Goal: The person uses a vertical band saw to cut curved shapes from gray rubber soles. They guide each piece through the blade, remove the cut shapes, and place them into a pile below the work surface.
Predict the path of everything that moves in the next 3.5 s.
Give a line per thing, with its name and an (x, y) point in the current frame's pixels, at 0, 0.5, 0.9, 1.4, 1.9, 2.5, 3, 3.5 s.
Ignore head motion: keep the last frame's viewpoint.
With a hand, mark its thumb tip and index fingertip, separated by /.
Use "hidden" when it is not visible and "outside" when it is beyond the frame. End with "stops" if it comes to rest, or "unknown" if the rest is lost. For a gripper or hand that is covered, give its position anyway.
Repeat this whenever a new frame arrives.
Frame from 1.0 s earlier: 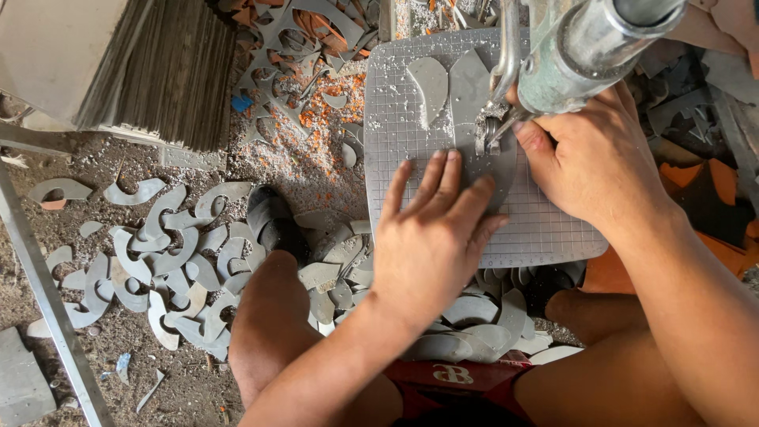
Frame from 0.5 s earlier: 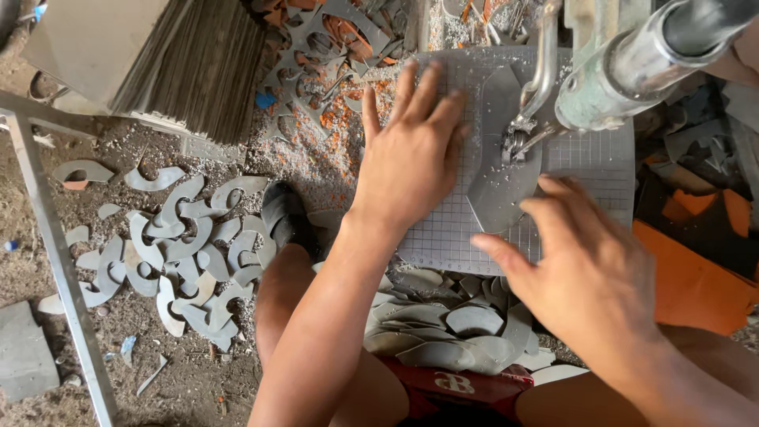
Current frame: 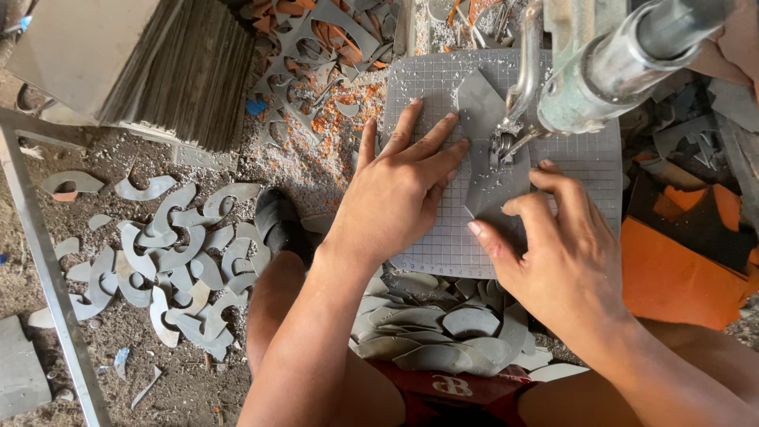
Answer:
large gray rubber sole piece: (491, 152) (489, 142) (488, 137) (485, 130) (483, 127) (481, 123) (477, 120) (475, 117)
right hand: (476, 232)/(515, 207) (479, 226)/(519, 207) (485, 221)/(522, 204) (494, 212)/(534, 199) (505, 202)/(543, 186) (519, 182)/(551, 178) (524, 170)/(550, 167) (528, 153)/(555, 153)

